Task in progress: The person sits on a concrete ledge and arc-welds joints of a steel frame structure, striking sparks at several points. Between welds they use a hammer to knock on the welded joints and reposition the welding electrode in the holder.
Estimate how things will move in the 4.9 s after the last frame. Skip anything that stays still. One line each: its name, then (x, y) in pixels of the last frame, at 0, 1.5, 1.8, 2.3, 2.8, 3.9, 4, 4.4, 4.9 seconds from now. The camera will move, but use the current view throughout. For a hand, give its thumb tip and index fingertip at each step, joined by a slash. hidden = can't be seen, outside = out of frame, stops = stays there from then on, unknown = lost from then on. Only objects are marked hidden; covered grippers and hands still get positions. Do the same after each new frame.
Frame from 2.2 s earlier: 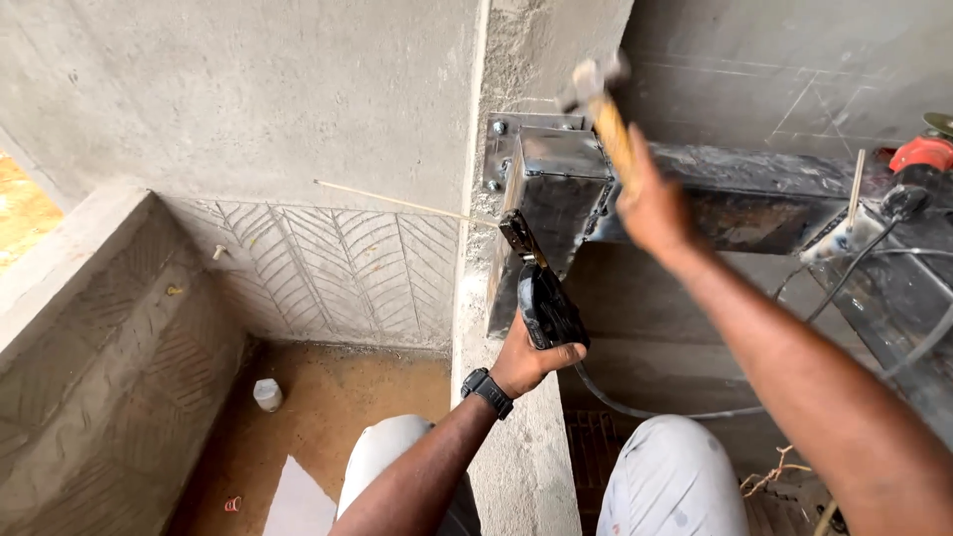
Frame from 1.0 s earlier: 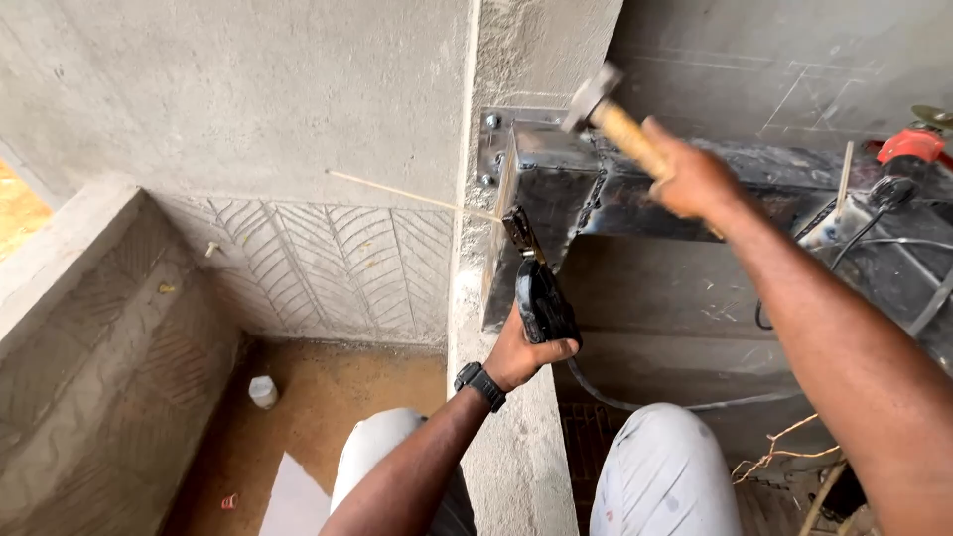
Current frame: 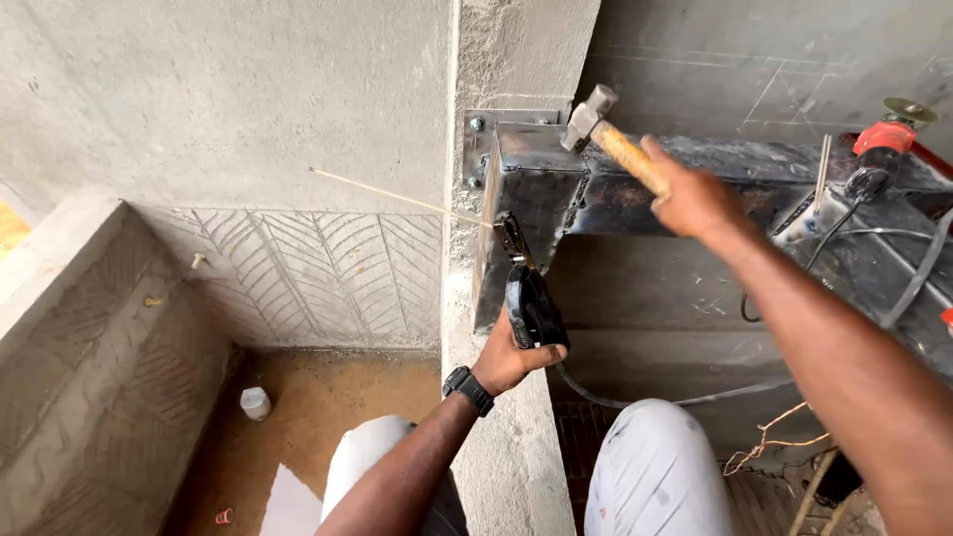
wooden-handled hammer: (624, 152) (735, 163) stops
welding electrode holder with rod: (526, 286) (595, 311) (618, 310) (641, 316) (643, 304) (630, 330) stops
left hand: (563, 350)/(539, 288) (590, 397)/(584, 302) (600, 391)/(593, 291) (620, 381)/(619, 327) (627, 387)/(605, 309) (614, 395)/(614, 333) stops
right hand: (661, 204)/(653, 137) (686, 262)/(659, 267) (582, 355)/(591, 311) (589, 361)/(631, 313) (610, 357)/(675, 279) (605, 373)/(659, 304) (605, 374)/(658, 303) (608, 377)/(661, 306) (608, 375)/(666, 304)

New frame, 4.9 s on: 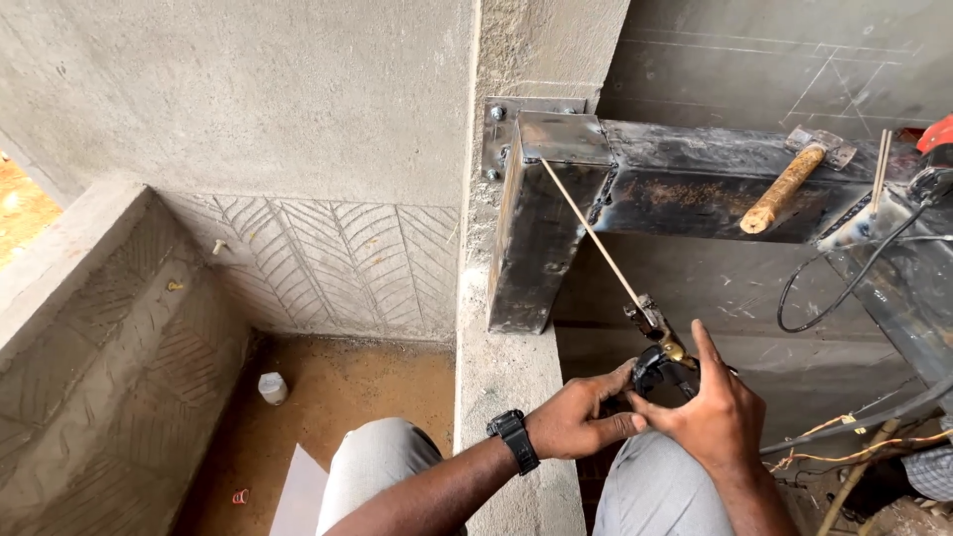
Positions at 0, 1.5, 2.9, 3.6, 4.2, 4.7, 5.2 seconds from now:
welding electrode holder with rod: (666, 351) (689, 336) stops
left hand: (646, 427)/(643, 354) (651, 452)/(639, 355) stops
right hand: (635, 395)/(701, 324) (652, 384)/(730, 310) (649, 390)/(721, 316) stops

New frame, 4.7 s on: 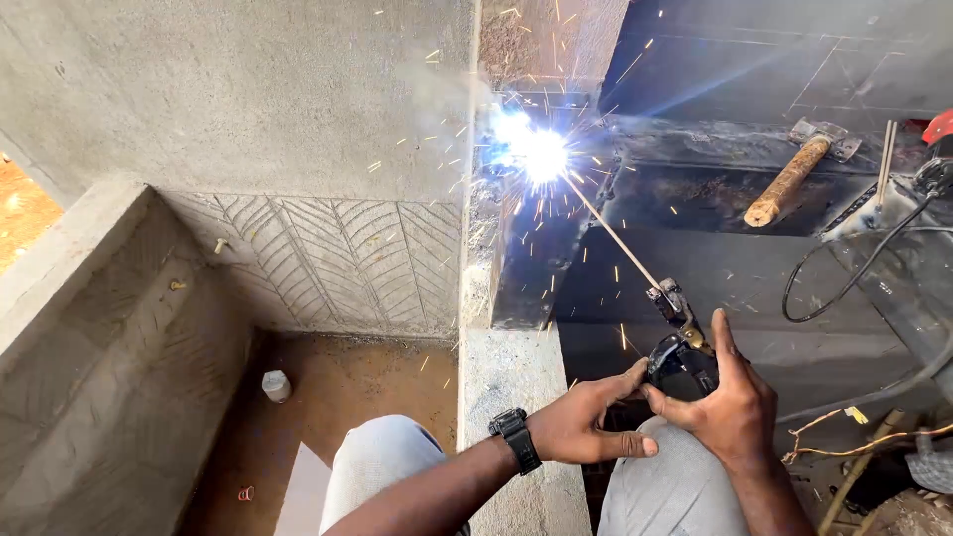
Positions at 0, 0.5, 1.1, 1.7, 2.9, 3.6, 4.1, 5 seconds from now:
left hand: (659, 453)/(650, 351) (653, 450)/(647, 355) (648, 446)/(637, 354) (649, 448)/(644, 352) (649, 441)/(631, 352) stops

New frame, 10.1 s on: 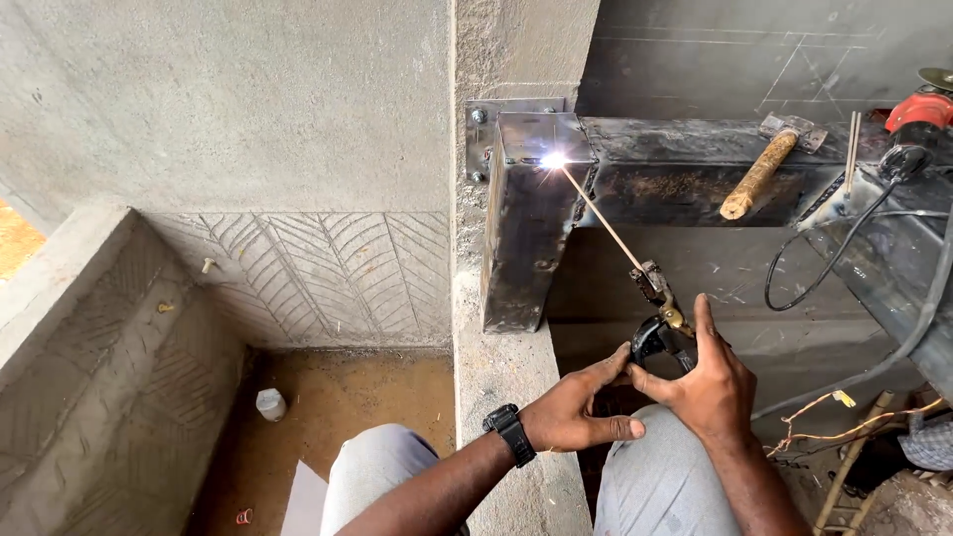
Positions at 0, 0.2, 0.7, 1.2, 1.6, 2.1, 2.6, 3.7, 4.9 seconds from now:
left hand: (641, 434)/(620, 343) (639, 433)/(621, 344) (639, 432)/(622, 343) (640, 433)/(623, 343) (641, 431)/(623, 342) (642, 432)/(623, 343) (640, 432)/(624, 344) (285, 382)/(294, 353) unknown

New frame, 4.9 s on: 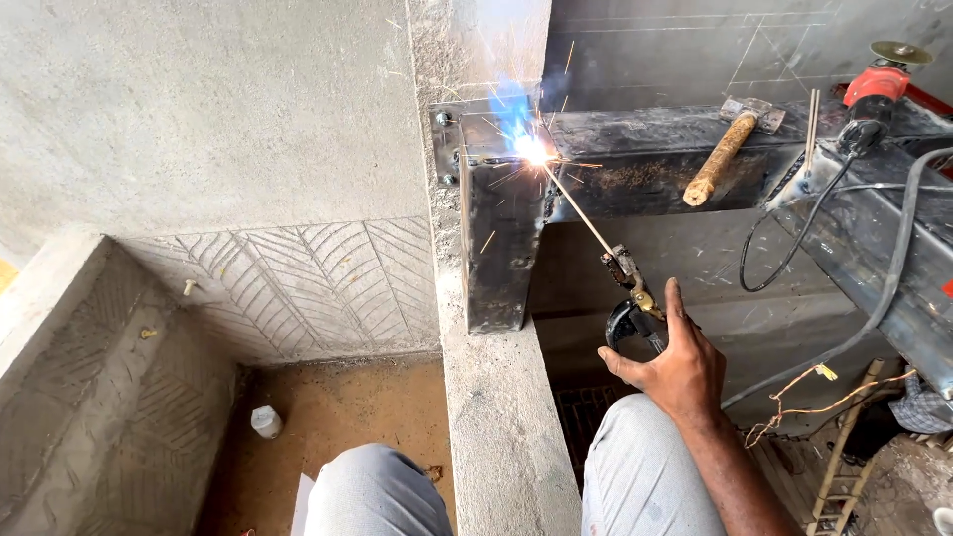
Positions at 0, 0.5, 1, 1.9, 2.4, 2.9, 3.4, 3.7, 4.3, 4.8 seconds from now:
welding electrode holder with rod: (637, 302) (636, 301) (635, 301) (635, 299) (636, 298) (637, 298) (637, 296) (637, 296) (639, 295) (675, 296)
right hand: (604, 353)/(676, 282) (603, 352)/(675, 282) (602, 354)/(674, 282) (603, 350)/(675, 282) (603, 349)/(677, 279) (602, 347)/(678, 279) (603, 346)/(678, 279) (603, 344)/(677, 279) (604, 344)/(679, 279) (622, 338)/(706, 284)

